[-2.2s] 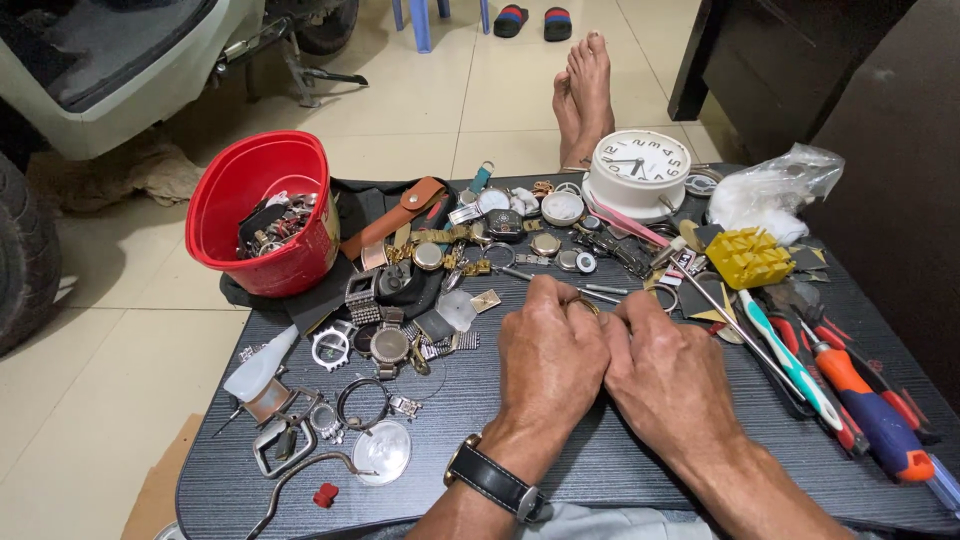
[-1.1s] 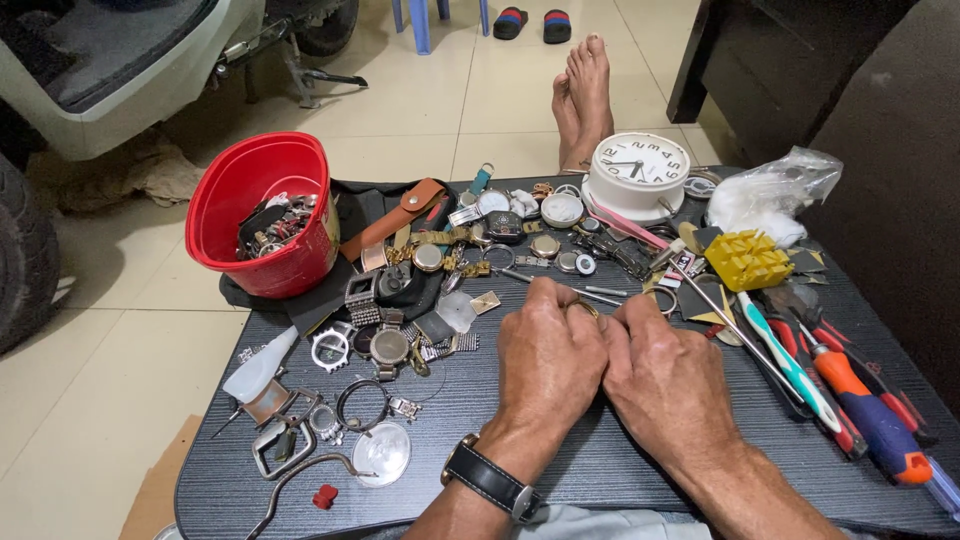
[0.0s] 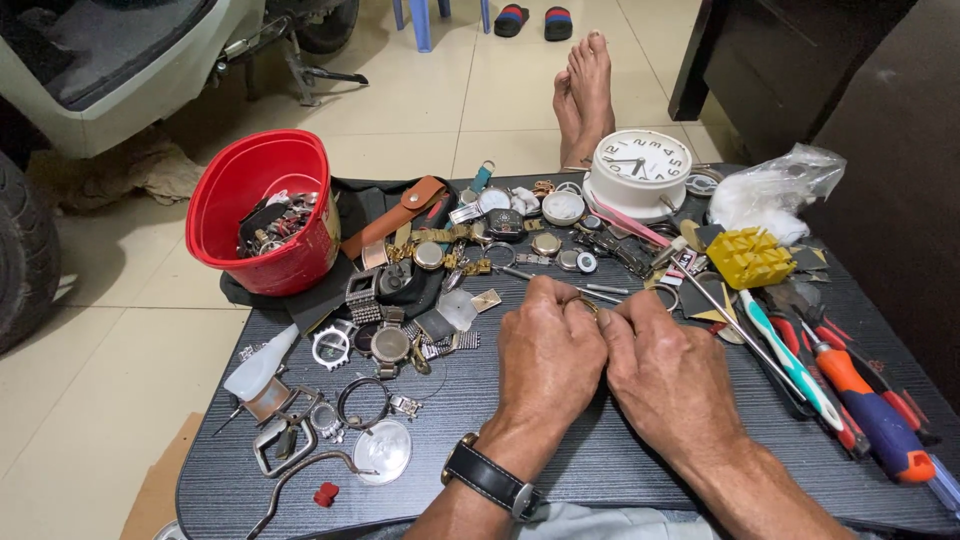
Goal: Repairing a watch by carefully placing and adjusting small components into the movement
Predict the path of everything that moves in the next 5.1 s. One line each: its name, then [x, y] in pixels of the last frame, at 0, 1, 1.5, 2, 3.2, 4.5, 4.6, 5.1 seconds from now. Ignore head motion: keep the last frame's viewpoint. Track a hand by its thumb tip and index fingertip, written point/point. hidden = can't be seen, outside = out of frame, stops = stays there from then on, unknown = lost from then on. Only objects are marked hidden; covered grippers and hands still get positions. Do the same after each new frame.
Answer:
left hand: [573, 310]/[572, 306] [580, 308]/[573, 289] [580, 309]/[590, 303] [574, 309]/[590, 295] [592, 321]/[612, 296] [573, 303]/[581, 292] [571, 303]/[579, 291] [573, 309]/[576, 299]
right hand: [610, 323]/[623, 334] [613, 314]/[616, 322] [611, 315]/[616, 327] [617, 310]/[619, 309] [618, 298]/[641, 298] [631, 316]/[624, 310] [629, 317]/[623, 320] [626, 318]/[620, 324]

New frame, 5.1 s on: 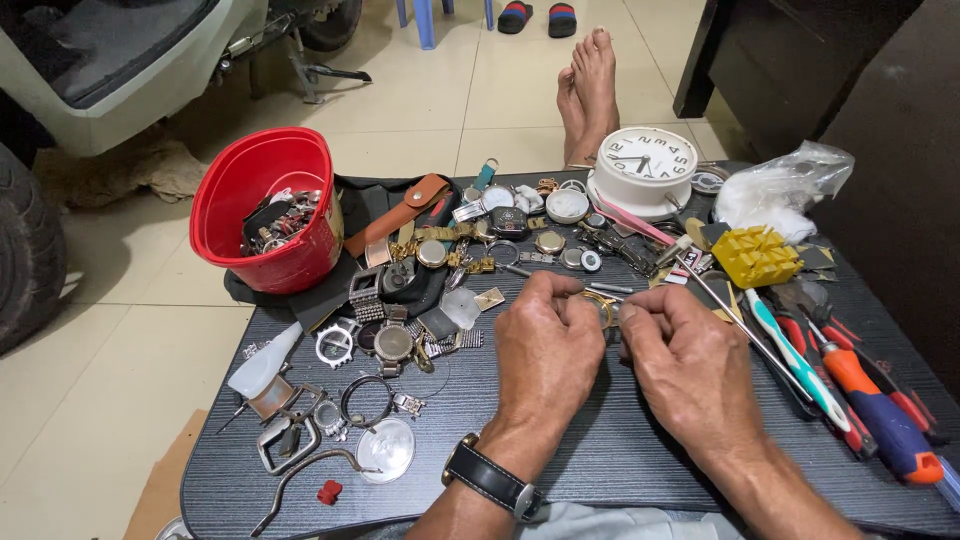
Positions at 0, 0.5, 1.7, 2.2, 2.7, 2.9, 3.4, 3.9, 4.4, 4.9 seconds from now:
gold watch bezel ring: [602, 307] [600, 307] [603, 308] [603, 306] [586, 304] [598, 312] [611, 298] [609, 299] [609, 301] [581, 294]
left hand: [577, 307]/[579, 297] [579, 308]/[587, 304] [583, 303]/[589, 298] [585, 305]/[591, 299] [570, 300]/[587, 278] [588, 297]/[590, 298] [573, 278]/[573, 303] [555, 259]/[559, 298] [597, 300]/[600, 295] [570, 299]/[577, 262]
right hand: [630, 317]/[624, 322] [623, 317]/[623, 320] [628, 314]/[631, 310] [627, 314]/[631, 312] [665, 301]/[657, 283] [642, 313]/[627, 299] [636, 299]/[632, 336] [630, 305]/[625, 324] [629, 306]/[623, 317] [610, 328]/[606, 319]

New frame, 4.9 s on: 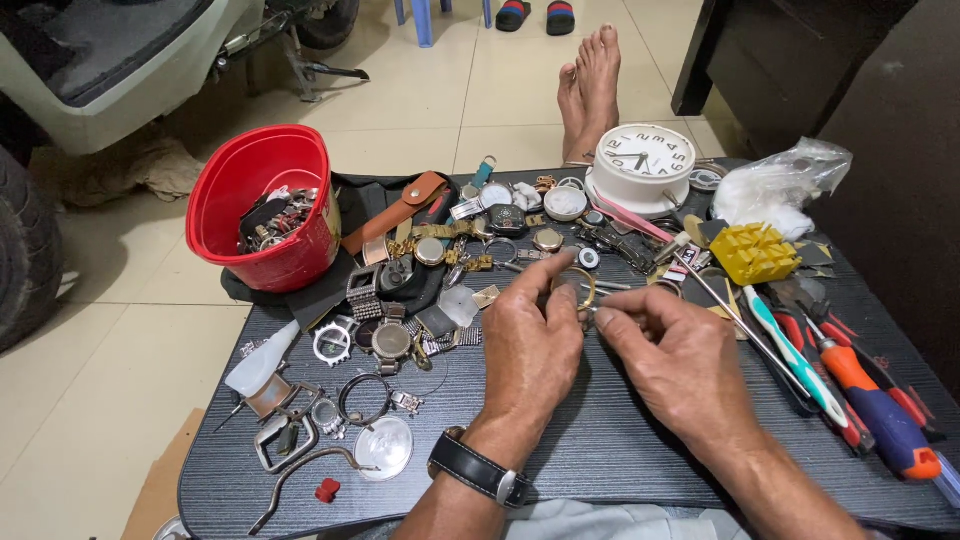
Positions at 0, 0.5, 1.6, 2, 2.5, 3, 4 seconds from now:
left hand: [567, 295]/[574, 258] [570, 298]/[578, 264] [571, 293]/[568, 287] [574, 294]/[570, 291] [565, 294]/[570, 274] [573, 303]/[576, 288] [571, 300]/[572, 289]

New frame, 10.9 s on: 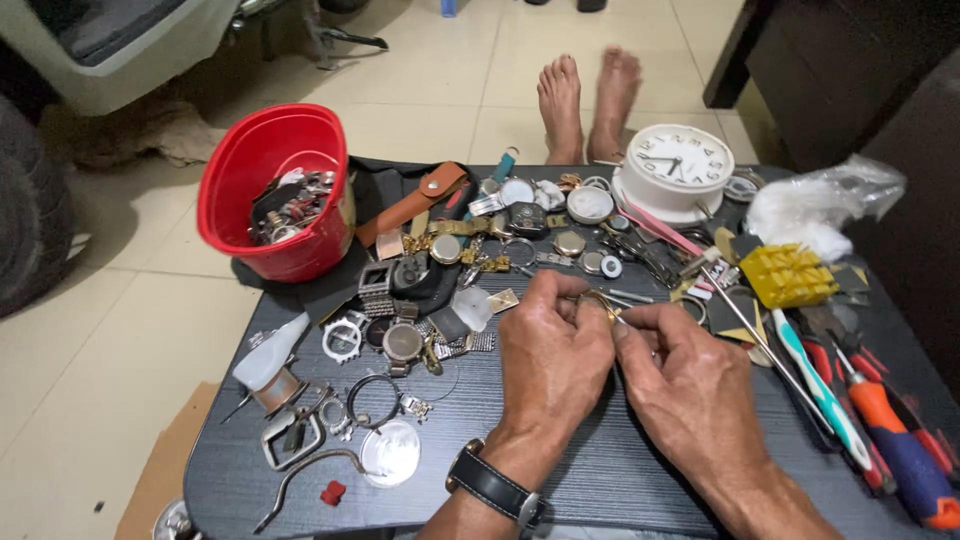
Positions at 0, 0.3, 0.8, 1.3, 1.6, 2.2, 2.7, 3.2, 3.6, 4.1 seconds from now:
right hand: [626, 339]/[631, 326] [622, 327]/[622, 327] [622, 326]/[624, 331] [622, 332]/[623, 335] [624, 327]/[625, 333] [632, 324]/[628, 330] [629, 328]/[627, 337] [621, 332]/[622, 342] stops

